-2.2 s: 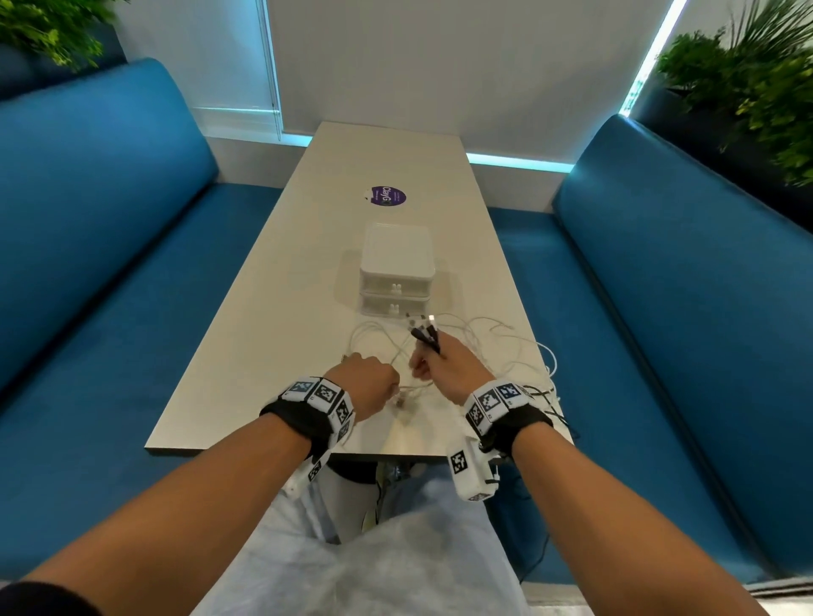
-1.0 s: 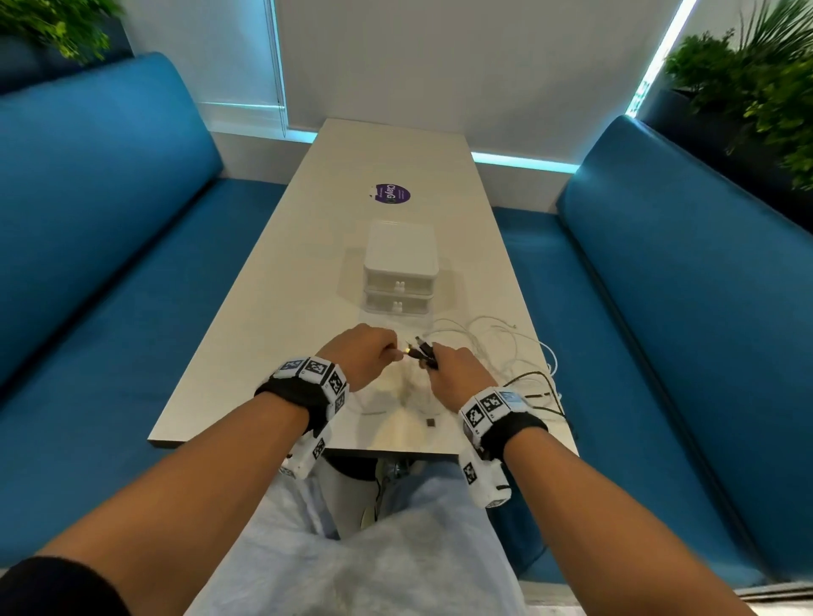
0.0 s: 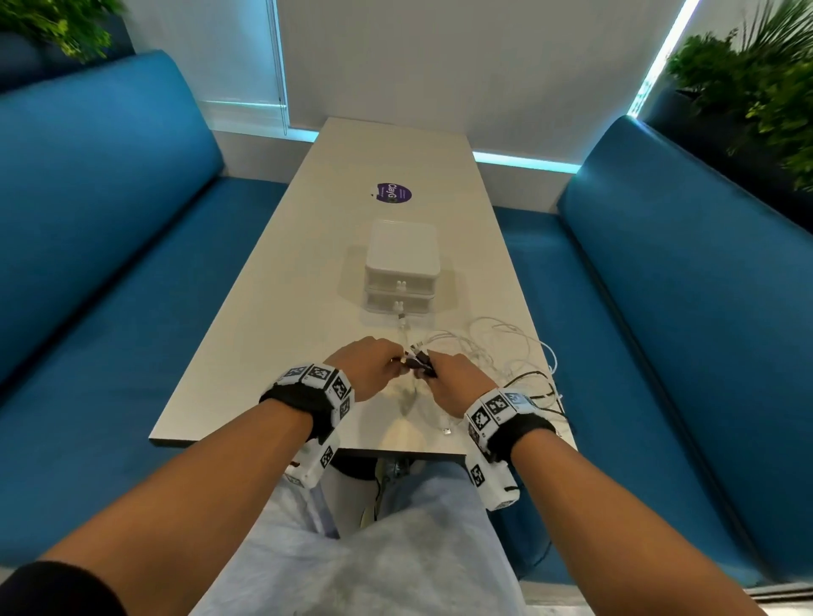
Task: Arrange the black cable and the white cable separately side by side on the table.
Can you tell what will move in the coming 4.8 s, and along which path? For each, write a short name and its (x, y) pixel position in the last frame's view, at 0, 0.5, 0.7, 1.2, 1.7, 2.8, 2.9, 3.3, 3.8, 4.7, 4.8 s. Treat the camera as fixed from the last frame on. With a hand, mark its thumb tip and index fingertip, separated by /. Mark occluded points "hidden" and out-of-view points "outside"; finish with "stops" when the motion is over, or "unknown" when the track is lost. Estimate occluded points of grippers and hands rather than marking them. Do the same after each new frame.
bundle of black and white cables: (467, 353) (493, 348) (486, 353) (488, 348) (484, 356) (483, 359) (482, 360) (482, 359) (468, 352) (418, 357) (417, 356)
left hand: (400, 362)/(391, 376) (389, 358)/(381, 374) (407, 356)/(401, 367) (380, 358)/(369, 375) (398, 367)/(397, 380) (430, 335)/(408, 356) (432, 335)/(405, 360) (397, 319)/(384, 346) (373, 322)/(353, 351) (353, 289)/(372, 322) (352, 285)/(372, 317)
right hand: (425, 372)/(424, 375) (457, 350)/(454, 338) (421, 363)/(418, 362) (462, 357)/(461, 360) (432, 373)/(429, 365) (392, 382)/(398, 366) (389, 385)/(394, 366) (392, 369)/(400, 362) (400, 354)/(410, 359) (436, 384)/(435, 380) (439, 386)/(444, 380)

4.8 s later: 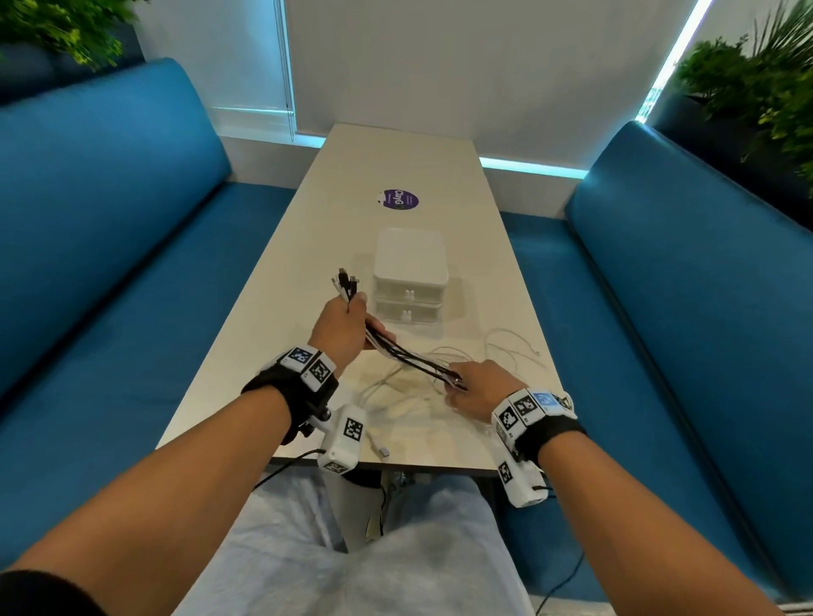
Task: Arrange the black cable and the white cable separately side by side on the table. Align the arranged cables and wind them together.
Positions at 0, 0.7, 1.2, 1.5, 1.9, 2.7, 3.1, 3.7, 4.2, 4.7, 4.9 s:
bundle of black and white cables: (426, 367) (415, 389) (424, 390) (436, 389) (413, 377) (417, 382) (422, 380) (411, 383) (407, 384) (406, 377) (417, 379)
left hand: (361, 295)/(380, 328) (337, 324)/(324, 329) (337, 354)/(319, 352) (344, 382)/(334, 359) (351, 355)/(343, 340) (321, 368)/(326, 354) (314, 360)/(315, 354) (281, 369)/(284, 369) (281, 368)/(283, 368) (273, 354)/(271, 353) (268, 346)/(263, 345)
right hand: (448, 397)/(453, 392) (457, 403)/(500, 385) (513, 389)/(509, 383) (550, 395)/(547, 397) (449, 401)/(436, 378) (470, 406)/(469, 380) (484, 368)/(501, 379) (504, 380)/(512, 384) (483, 382)/(496, 391) (515, 393)/(514, 375) (574, 386)/(563, 392)

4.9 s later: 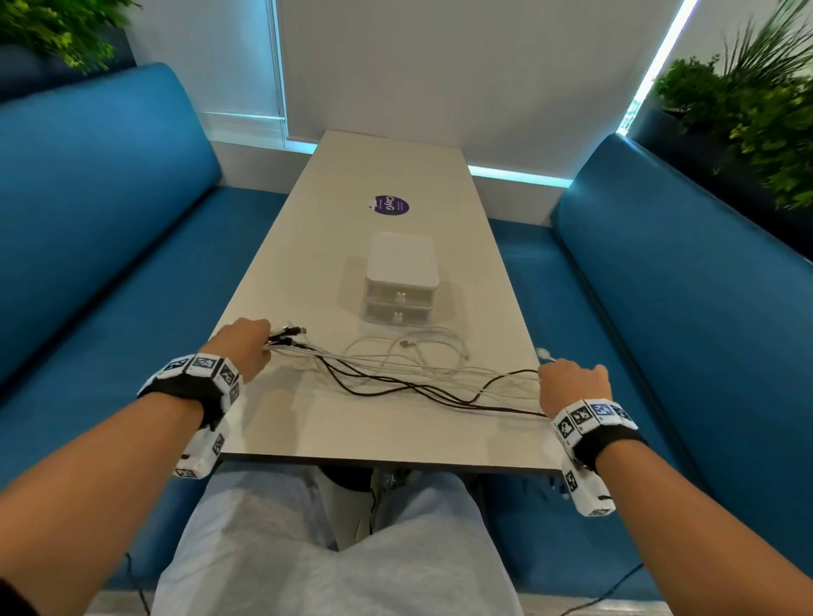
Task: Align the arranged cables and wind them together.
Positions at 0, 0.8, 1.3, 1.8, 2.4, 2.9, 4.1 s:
bundle of black and white cables: (409, 378) (389, 377) (424, 384) (422, 380) (365, 352) (402, 339) (437, 365)
left hand: (262, 346)/(257, 345) (267, 365)/(265, 366) (279, 356)/(278, 357) (360, 314)/(345, 322) (360, 264)/(354, 290) (292, 241)/(292, 265) (307, 333)/(295, 341)
right hand: (559, 385)/(549, 390) (441, 384)/(438, 359) (567, 401)/(546, 392) (492, 358)/(493, 346) (353, 364)/(368, 365) (498, 367)/(507, 372) (544, 400)/(559, 413)

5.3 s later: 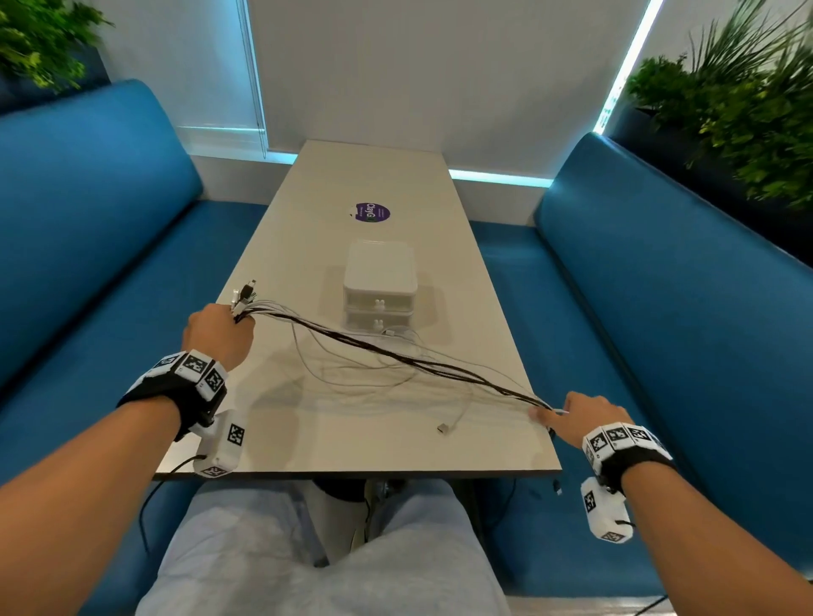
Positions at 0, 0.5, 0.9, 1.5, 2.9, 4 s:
bundle of black and white cables: (396, 358) (400, 365) (404, 371) (405, 376) (423, 381) (346, 364)
left hand: (240, 319)/(235, 341) (239, 319)/(234, 341) (249, 323)/(245, 341) (246, 321)/(244, 338) (305, 338)/(296, 355) (336, 317)/(329, 338)
right hand: (530, 409)/(568, 417) (564, 425)/(574, 439) (552, 414)/(539, 411) (581, 450)/(570, 435) (534, 377)/(550, 391) (330, 384)/(347, 315)

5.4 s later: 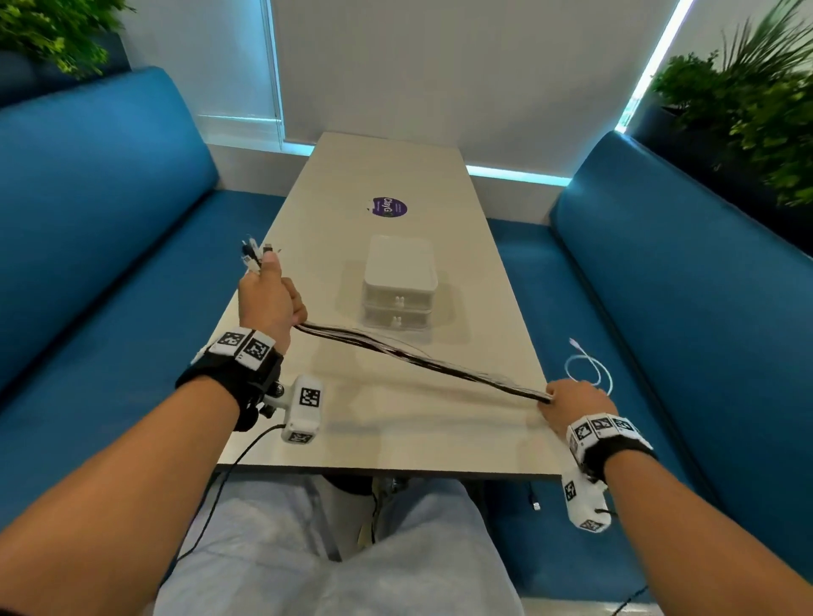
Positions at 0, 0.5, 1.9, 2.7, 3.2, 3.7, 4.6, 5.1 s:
bundle of black and white cables: (419, 361) (425, 369) (353, 366) (380, 351) (378, 360) (377, 358) (391, 333) (367, 346)
left hand: (269, 255)/(278, 278) (271, 235)/(285, 254) (296, 277)/(300, 307) (386, 366)/(367, 363) (372, 371)/(361, 377) (367, 370)/(365, 367) (352, 312)/(328, 323) (402, 318)/(376, 343)
right hand: (548, 398)/(552, 409) (545, 413)/(558, 410) (355, 383)/(376, 394) (392, 342)/(395, 363) (386, 354)/(387, 376) (384, 356)/(384, 375) (407, 359)/(417, 360) (366, 374)/(369, 374)

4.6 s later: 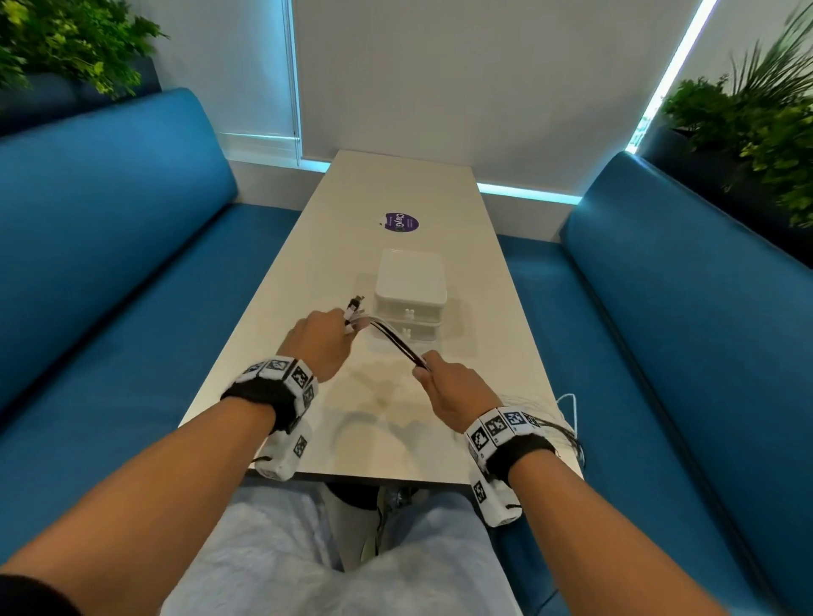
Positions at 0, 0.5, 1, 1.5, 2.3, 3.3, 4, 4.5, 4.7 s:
bundle of black and white cables: (400, 344) (377, 356) (370, 366) (372, 363) (404, 377) (395, 372) (408, 373) (404, 361) (399, 362)
left hand: (363, 322)/(339, 333) (411, 330)/(385, 354) (364, 314)/(371, 343) (380, 305)/(369, 332) (417, 404)/(401, 387) (346, 369)/(337, 366) (339, 354)/(331, 351) (364, 354)/(357, 353) (351, 356)/(350, 354)
right hand: (415, 370)/(425, 372) (375, 383)/(378, 384) (390, 398)/(402, 408) (381, 403)/(406, 419) (410, 396)/(417, 392) (446, 390)/(456, 400) (519, 407)/(503, 387) (434, 396)/(425, 340) (425, 360)/(421, 323)

